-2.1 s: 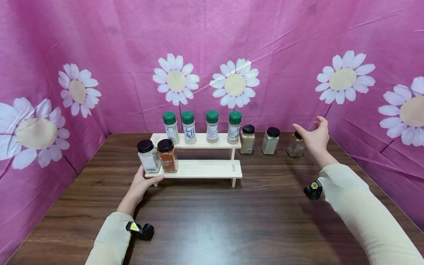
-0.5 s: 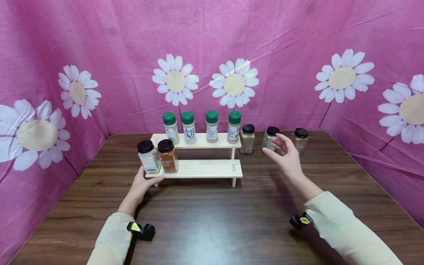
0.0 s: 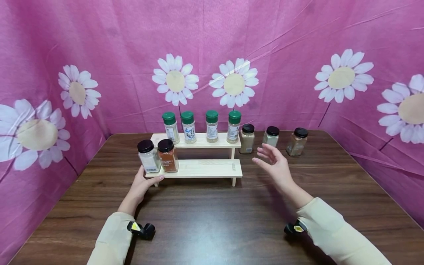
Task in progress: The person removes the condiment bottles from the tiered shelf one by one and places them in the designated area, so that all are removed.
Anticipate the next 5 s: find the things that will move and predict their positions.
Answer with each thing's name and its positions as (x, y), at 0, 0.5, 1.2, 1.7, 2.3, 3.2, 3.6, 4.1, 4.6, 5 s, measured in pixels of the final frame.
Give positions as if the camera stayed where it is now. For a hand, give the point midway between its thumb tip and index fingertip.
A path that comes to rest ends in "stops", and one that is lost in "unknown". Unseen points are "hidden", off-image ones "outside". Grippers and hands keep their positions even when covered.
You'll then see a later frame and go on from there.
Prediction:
black-lidded jar of red spice: (168, 156) (168, 156) (168, 156) (168, 156) (168, 156) (167, 156) (168, 156) (169, 157) (173, 157) (182, 156)
right hand: (264, 152) (244, 159) (220, 162) (202, 161) (185, 155) (173, 153) (171, 153) (172, 153) (176, 152) (186, 152)

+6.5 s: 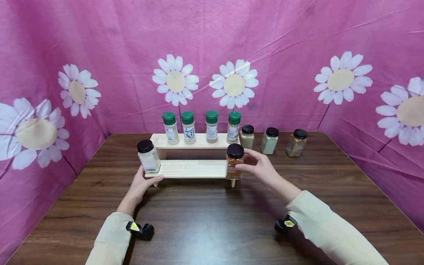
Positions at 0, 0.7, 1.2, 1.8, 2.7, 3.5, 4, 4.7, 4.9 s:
black-lidded jar of red spice: (235, 161) (259, 157) (256, 154) (251, 152) stops
right hand: (241, 159) (265, 156) (262, 152) (257, 151) (256, 151) (261, 149) (268, 151) (271, 163) (267, 167)

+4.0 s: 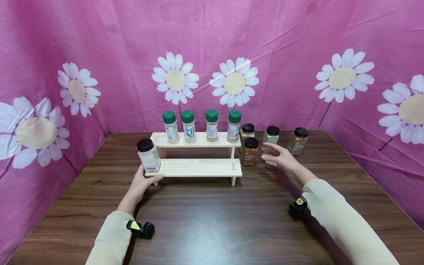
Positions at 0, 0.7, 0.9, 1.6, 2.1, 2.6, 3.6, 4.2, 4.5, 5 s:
right hand: (268, 150) (272, 162) (268, 165) (249, 168) (240, 161) (229, 157) (190, 152) (172, 153) (166, 151) (158, 153)

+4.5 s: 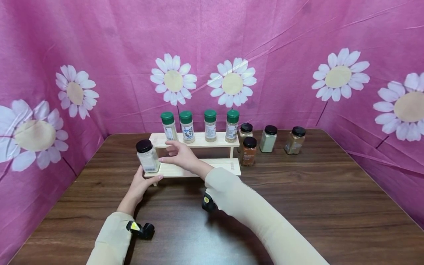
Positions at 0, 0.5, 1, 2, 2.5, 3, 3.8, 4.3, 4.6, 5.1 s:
black-lidded jar of white seasoning: (148, 156) (148, 156) (147, 156) (149, 156) (148, 156) (153, 155) (183, 153) (200, 154) (210, 156) (225, 158)
right hand: (165, 151) (157, 154) (151, 155) (153, 153) (152, 151) (157, 151) (188, 149) (206, 151) (217, 153) (233, 156)

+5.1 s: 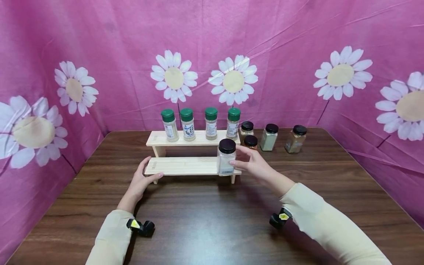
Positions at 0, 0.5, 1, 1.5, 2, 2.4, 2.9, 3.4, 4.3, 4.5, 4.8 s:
black-lidded jar of white seasoning: (226, 157) (241, 161) (260, 161) (272, 159) (274, 153) stops
right hand: (234, 155) (250, 158) (269, 160) (282, 158) (284, 152) (284, 149) stops

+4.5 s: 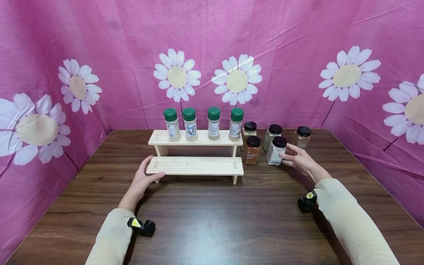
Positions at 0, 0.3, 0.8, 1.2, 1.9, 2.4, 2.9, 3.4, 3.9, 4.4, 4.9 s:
right hand: (288, 150) (288, 150) (289, 150) (288, 145) (297, 133) (292, 121) (277, 117) (259, 119) (249, 122) (242, 122) (240, 123)

